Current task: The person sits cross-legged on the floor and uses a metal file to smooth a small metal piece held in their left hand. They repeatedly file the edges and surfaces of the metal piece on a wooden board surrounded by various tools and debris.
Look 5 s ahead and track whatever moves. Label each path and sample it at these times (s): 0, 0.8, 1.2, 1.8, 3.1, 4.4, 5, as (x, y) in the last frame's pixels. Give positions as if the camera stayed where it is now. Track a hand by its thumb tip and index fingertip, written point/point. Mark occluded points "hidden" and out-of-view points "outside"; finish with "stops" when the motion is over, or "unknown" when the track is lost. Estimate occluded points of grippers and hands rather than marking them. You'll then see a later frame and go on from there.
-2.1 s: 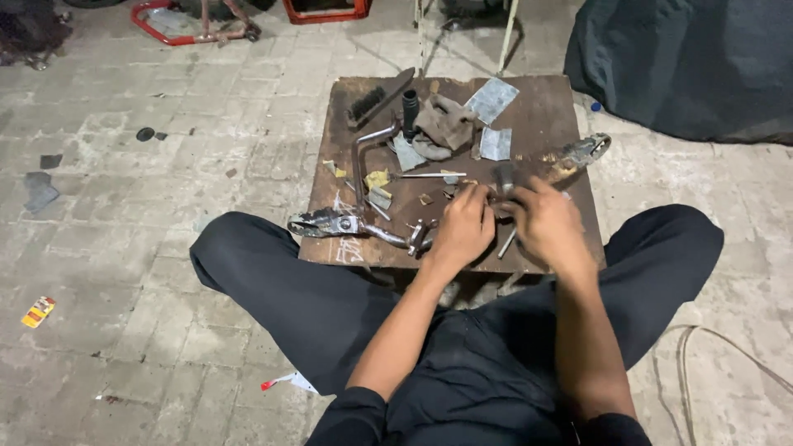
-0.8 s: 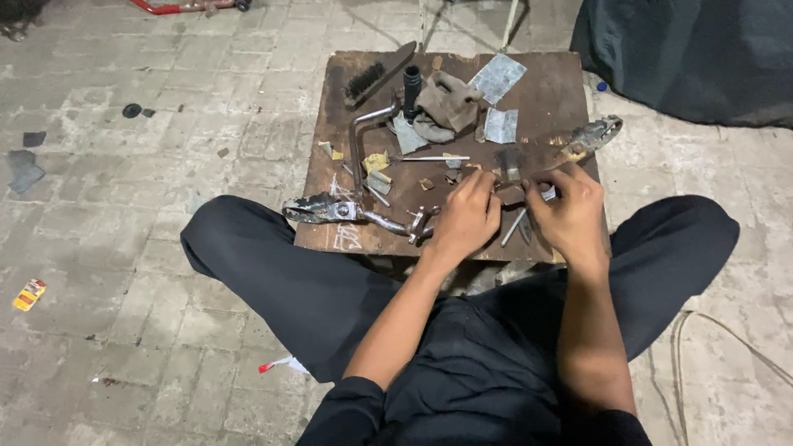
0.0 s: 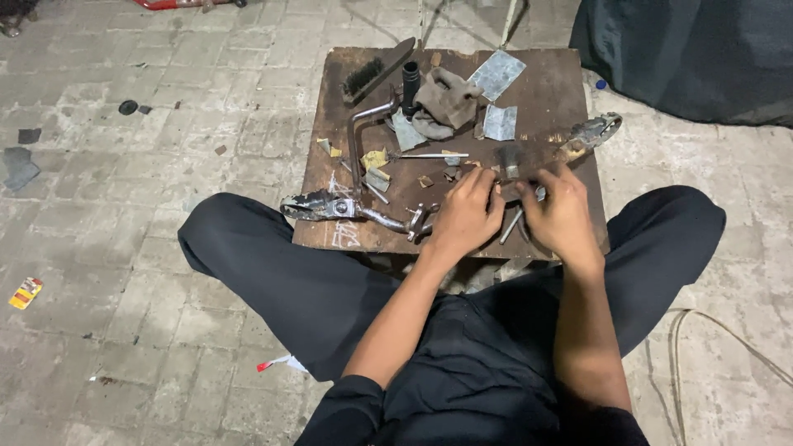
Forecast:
left hand: (495, 188)/(495, 179) (494, 187)/(498, 177) (509, 198)/(508, 181) (506, 197)/(505, 193) (504, 192)/(502, 181) (504, 196)/(507, 183) (503, 192)/(508, 188)
right hand: (517, 188)/(529, 189) (513, 190)/(521, 191) (541, 184)/(541, 193) (522, 190)/(520, 188) stops

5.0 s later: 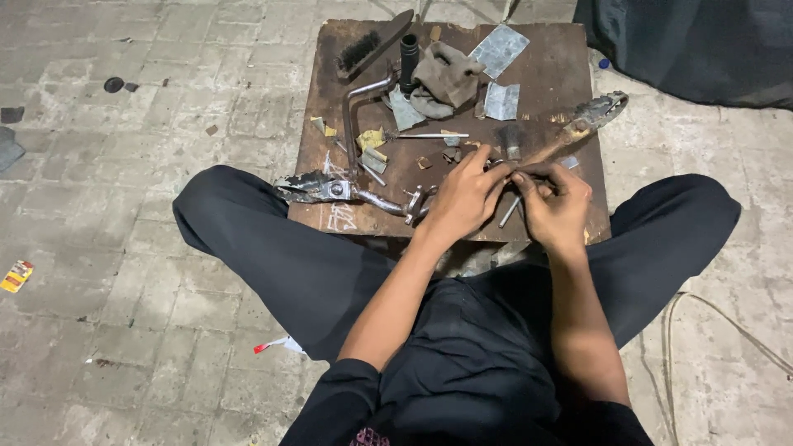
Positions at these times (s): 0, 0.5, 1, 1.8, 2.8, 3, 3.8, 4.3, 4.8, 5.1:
left hand: (503, 179)/(507, 175) (506, 180)/(509, 176) (501, 176)/(504, 176) (487, 166)/(498, 150) stops
right hand: (518, 175)/(523, 173) (514, 174)/(523, 168) (520, 180)/(522, 172) (511, 171)/(524, 174) (508, 177)/(518, 177) (521, 169)/(536, 168) (512, 180)/(513, 170) (504, 184)/(518, 178) (500, 172)/(511, 174) (505, 172)/(514, 172)

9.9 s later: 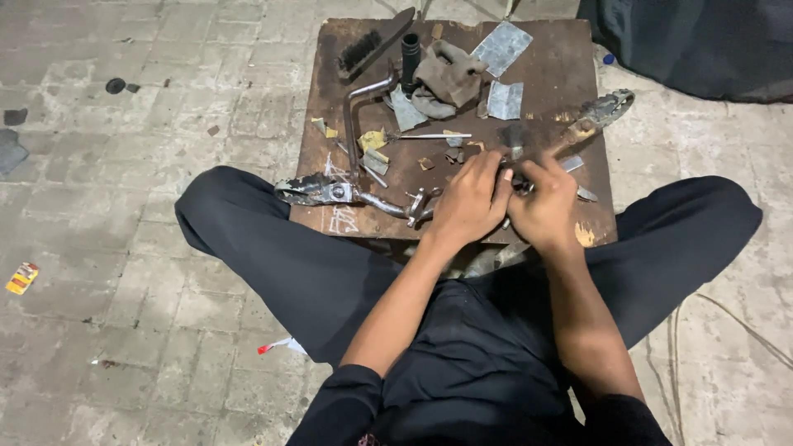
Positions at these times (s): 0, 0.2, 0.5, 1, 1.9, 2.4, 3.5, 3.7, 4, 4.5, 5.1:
left hand: (509, 171)/(505, 153) (507, 168)/(507, 154) (500, 164)/(502, 157) (498, 165)/(503, 159) (499, 166)/(503, 159) (497, 170)/(504, 156) (499, 168)/(501, 161) (499, 168)/(500, 163) (499, 167)/(501, 162) (499, 178)/(501, 177) (496, 178)/(502, 165)
right hand: (508, 177)/(511, 177) (520, 169)/(527, 171) (524, 166)/(530, 165) (505, 169)/(523, 168) (508, 177)/(515, 173) (503, 178)/(517, 177) (513, 167)/(520, 173) (502, 176)/(514, 175) (510, 172)/(520, 176) (513, 177)/(523, 184) (526, 179)/(536, 181)

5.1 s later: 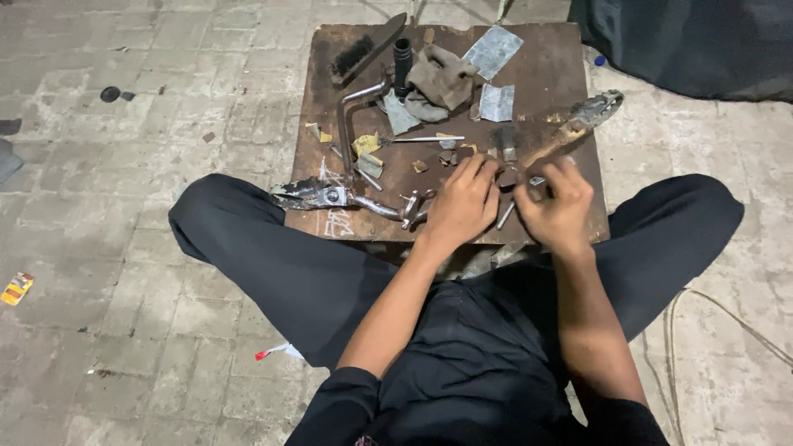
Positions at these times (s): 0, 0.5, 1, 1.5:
small dark piece of sandpaper: (528, 173) (524, 176) (524, 177) (507, 177)
right hand: (521, 180)/(531, 181) (514, 180)/(523, 179) (512, 178)/(521, 184) (495, 183)/(507, 186)

